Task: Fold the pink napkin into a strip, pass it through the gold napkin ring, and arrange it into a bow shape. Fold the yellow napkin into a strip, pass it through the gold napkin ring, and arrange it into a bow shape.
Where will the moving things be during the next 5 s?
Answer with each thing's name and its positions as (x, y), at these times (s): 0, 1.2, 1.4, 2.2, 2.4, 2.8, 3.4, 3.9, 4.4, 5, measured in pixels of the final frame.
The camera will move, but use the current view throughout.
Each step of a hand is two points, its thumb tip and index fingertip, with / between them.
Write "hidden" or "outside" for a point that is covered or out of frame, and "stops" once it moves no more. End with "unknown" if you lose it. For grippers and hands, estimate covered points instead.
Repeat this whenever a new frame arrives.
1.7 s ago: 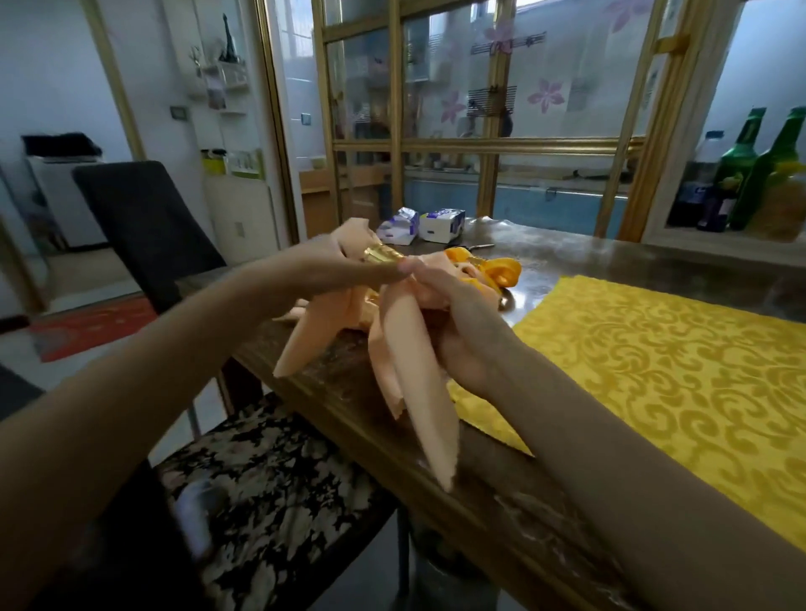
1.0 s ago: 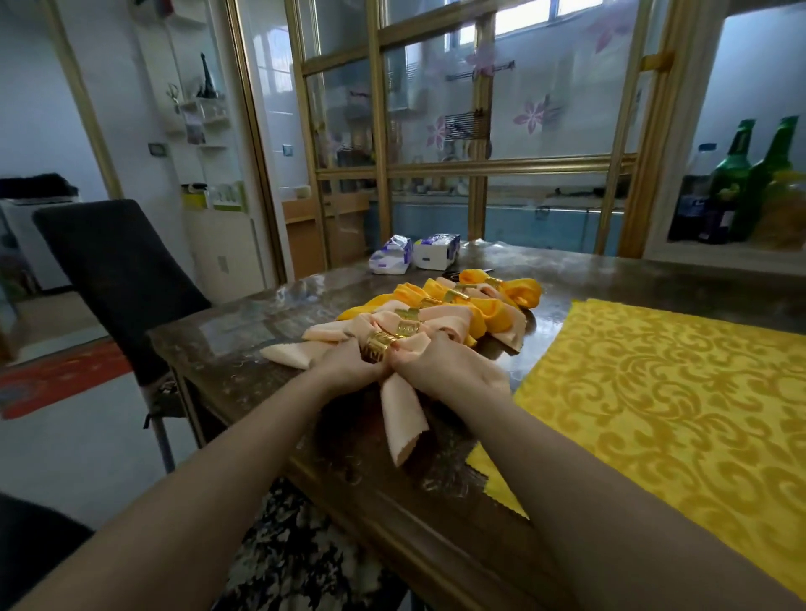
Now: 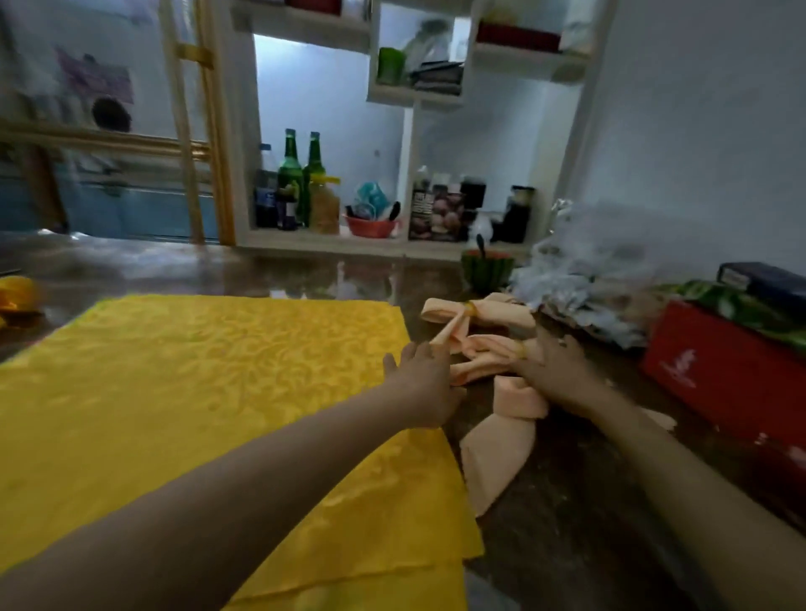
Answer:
pink napkin bow with patterned gold ring: (529, 401) (548, 395) (543, 384) (547, 379) (554, 377) (578, 399) stops
pink napkin bow with thin gold ring: (516, 352) (518, 360) (513, 349) (513, 349) (513, 349) (518, 353) (521, 357) (539, 358) stops
pink napkin bow with smooth gold ring: (471, 311) (471, 311) (477, 310) (471, 276) (494, 311) stops
gold napkin ring: hidden hidden (512, 332) (512, 332) (512, 332) (512, 332) (517, 338) (557, 316) (611, 332) hidden
yellow patterned napkin: (214, 403) (214, 403) (214, 403) (214, 403) (214, 403) (214, 403) (214, 403) (214, 403) (227, 398) (255, 431)
left hand: (462, 383)/(443, 347) (533, 334)/(514, 350) (479, 297)/(483, 272) (477, 283)/(472, 259) (490, 312)/(499, 288) (509, 360)/(505, 336) (493, 353)/(501, 347) (475, 531)/(434, 422) (398, 447)/(417, 434) (225, 365)/(243, 366)
right hand: (506, 355)/(528, 322) (553, 366)/(537, 364) (554, 355)/(545, 358) (530, 381)/(527, 371) (533, 376)/(532, 367) (571, 414)/(552, 381) (539, 320)/(519, 302) (562, 321)/(559, 323) (618, 341)/(613, 341) (411, 375)/(398, 370)

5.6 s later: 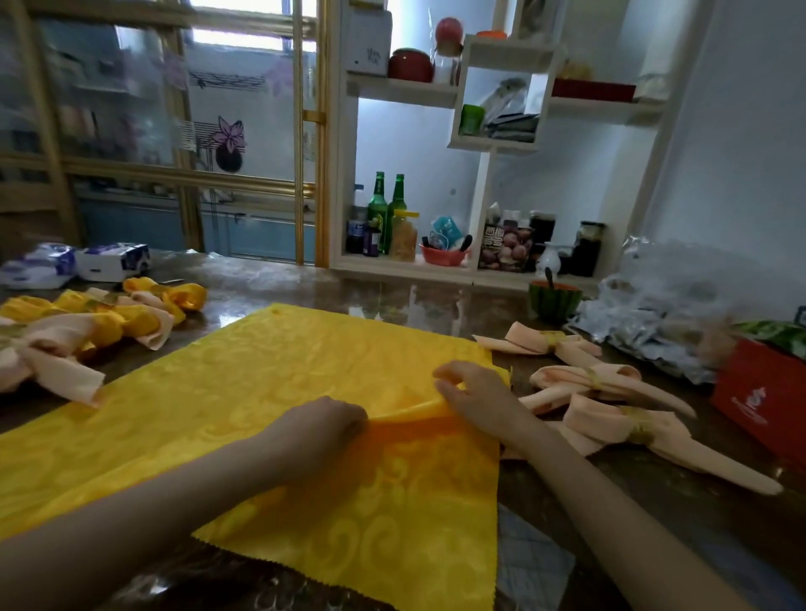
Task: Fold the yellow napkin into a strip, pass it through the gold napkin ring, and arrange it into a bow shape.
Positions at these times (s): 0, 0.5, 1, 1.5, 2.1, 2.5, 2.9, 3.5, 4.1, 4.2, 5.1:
yellow patterned napkin: (371, 409) (358, 441) (327, 421) (322, 419) (319, 434) (328, 422) (340, 415) (375, 449) (346, 466) (350, 464) (347, 445)
left hand: (354, 421)/(366, 423) (339, 478)/(317, 444) (302, 384)/(296, 354) (234, 448)/(279, 411) (259, 440)/(256, 408) (264, 423)/(260, 390) (264, 427)/(260, 390) (331, 480)/(316, 426) (311, 510)/(302, 440) (316, 498)/(303, 436) (322, 450)/(327, 411)
right hand: (445, 375)/(439, 360) (450, 395)/(450, 390) (364, 419)/(358, 391) (386, 394)/(371, 390) (335, 443)/(332, 409) (378, 398)/(388, 371) (442, 396)/(466, 378) (442, 424)/(437, 392) (359, 517)/(358, 443) (361, 507)/(361, 437) (334, 483)/(332, 438)

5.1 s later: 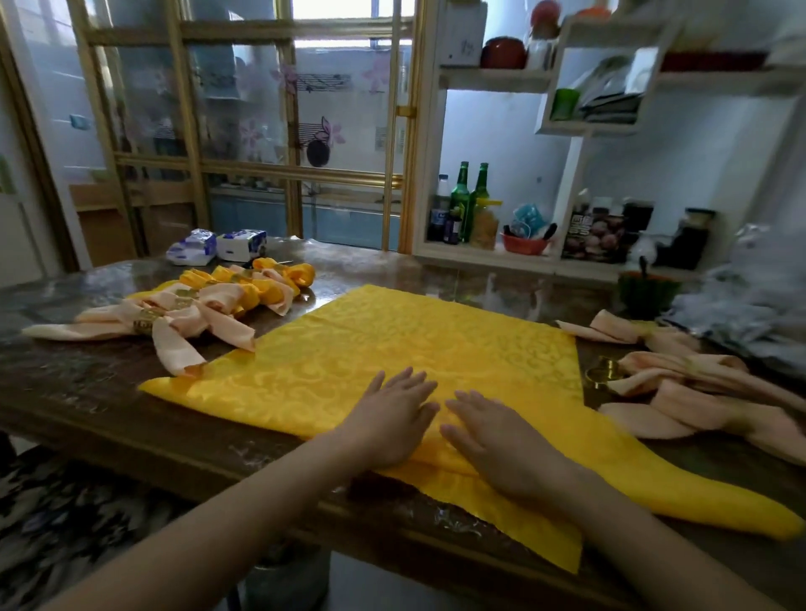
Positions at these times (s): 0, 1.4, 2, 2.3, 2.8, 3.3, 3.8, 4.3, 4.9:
yellow patterned napkin: (435, 416) (458, 418) (446, 414) (440, 420) (440, 422) (433, 425) stops
left hand: (436, 400)/(437, 372) (429, 353)/(408, 340) (428, 343)/(421, 341) (433, 340)/(428, 335) (437, 339)/(441, 340) (433, 337)/(443, 330) (450, 346)/(444, 345) (445, 340)/(453, 336) (447, 350)/(449, 345)
right hand: (446, 428)/(441, 394) (495, 377)/(512, 357) (485, 363)/(498, 369) (475, 355)/(487, 357) (482, 349)/(466, 350) (464, 352)/(457, 345) (459, 349)/(457, 354) (463, 355)/(456, 349) (455, 354)/(450, 353)

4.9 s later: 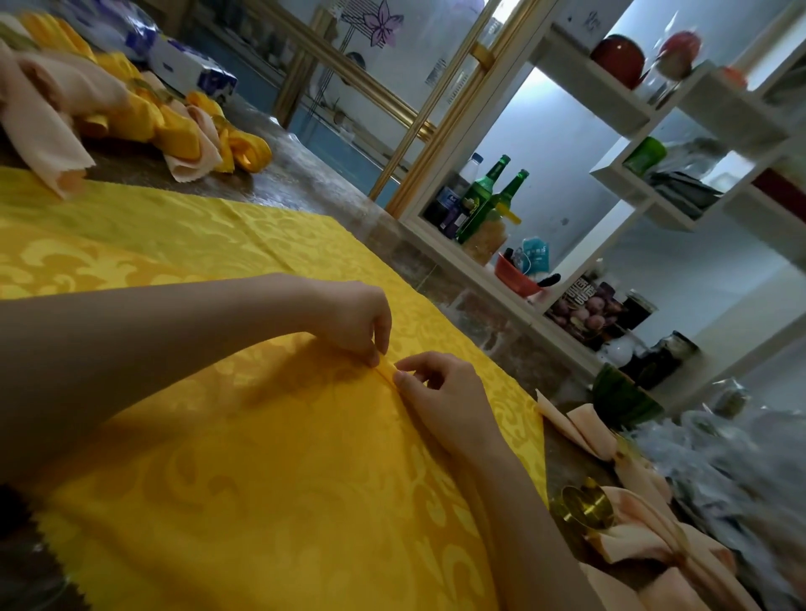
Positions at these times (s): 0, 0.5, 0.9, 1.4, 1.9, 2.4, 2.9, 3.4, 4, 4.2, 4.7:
yellow patterned napkin: (302, 460) (310, 453) (307, 450) (318, 449) (318, 454) (325, 453) (324, 443) (326, 442) (334, 442) stops
left hand: (386, 358)/(391, 350) (382, 354)/(390, 352) (381, 357)/(372, 351) (374, 350)/(376, 345) (380, 366)/(361, 356) (368, 368)/(366, 356) (355, 352)/(363, 350) (371, 361)/(370, 351) (373, 362)/(370, 356) (370, 362)/(366, 353) (371, 363)/(373, 353)
right hand: (394, 368)/(388, 363) (399, 382)/(396, 372) (398, 371)/(390, 383) (410, 401)/(406, 388) (396, 385)/(399, 406) (397, 411)/(398, 399) (405, 393)/(400, 397) (397, 403)/(396, 391) (402, 401)/(399, 402) (401, 403)/(401, 402) (399, 412)/(397, 399)

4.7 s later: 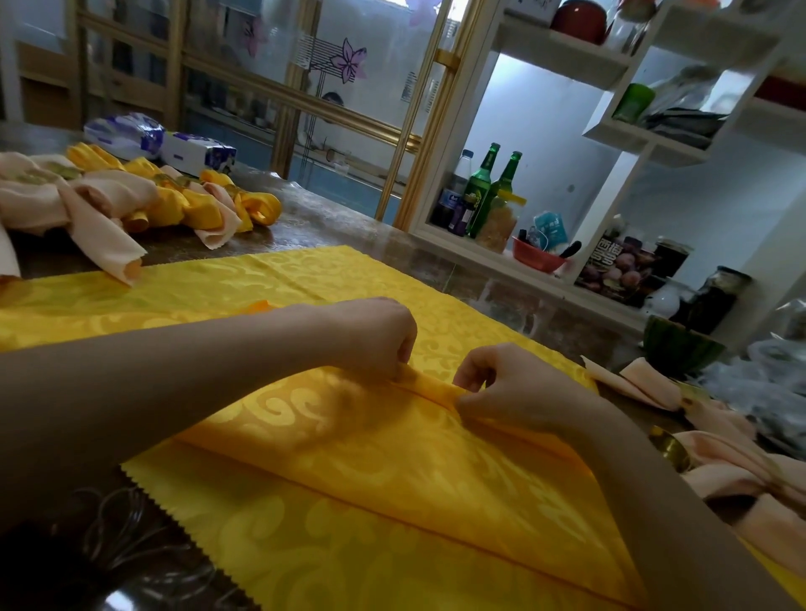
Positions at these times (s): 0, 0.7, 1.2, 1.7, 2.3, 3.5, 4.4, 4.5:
yellow patterned napkin: (403, 441) (405, 451) (404, 454) (408, 458) (412, 470) (411, 483) (408, 496) (409, 505)
left hand: (413, 363)/(413, 354) (412, 381)/(403, 375) (398, 380)/(408, 376) (407, 399)/(396, 389) (396, 411)/(383, 405) (391, 446)/(383, 440) (409, 462)/(408, 434) (417, 463)/(426, 445)
right hand: (450, 401)/(445, 389) (450, 412)/(444, 405) (451, 435)/(445, 413) (450, 429)/(448, 422) (455, 465)/(448, 449) (446, 490)/(439, 460) (419, 507)/(429, 476) (424, 497)/(427, 483)

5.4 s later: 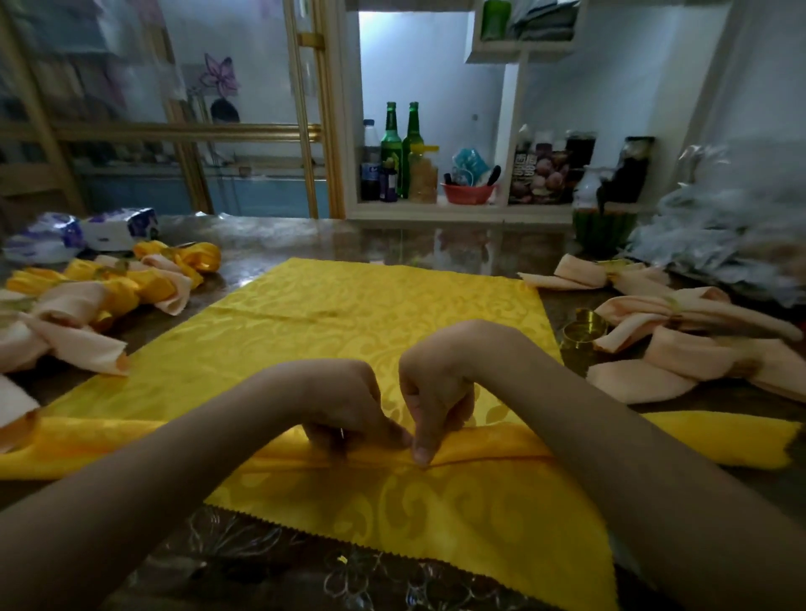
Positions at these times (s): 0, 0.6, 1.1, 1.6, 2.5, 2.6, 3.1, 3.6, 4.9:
yellow patterned napkin: (403, 447) (455, 440) (464, 437) (423, 480) (378, 399) (368, 389) (355, 406) (386, 393) (397, 367)
left hand: (410, 436)/(376, 434) (429, 421)/(409, 444) (458, 413)/(423, 458) (442, 453)/(416, 461) (325, 381)/(318, 374) (330, 372)/(312, 371) (278, 399)/(261, 390) (343, 320)/(336, 330) (411, 361)/(389, 347)
right hand: (407, 456)/(426, 426) (523, 453)/(544, 439) (507, 408)/(518, 395) (428, 427)/(409, 416) (416, 372)/(416, 367) (420, 364)/(422, 362) (416, 380)/(403, 374) (419, 387)/(413, 388) (452, 315)/(452, 313)

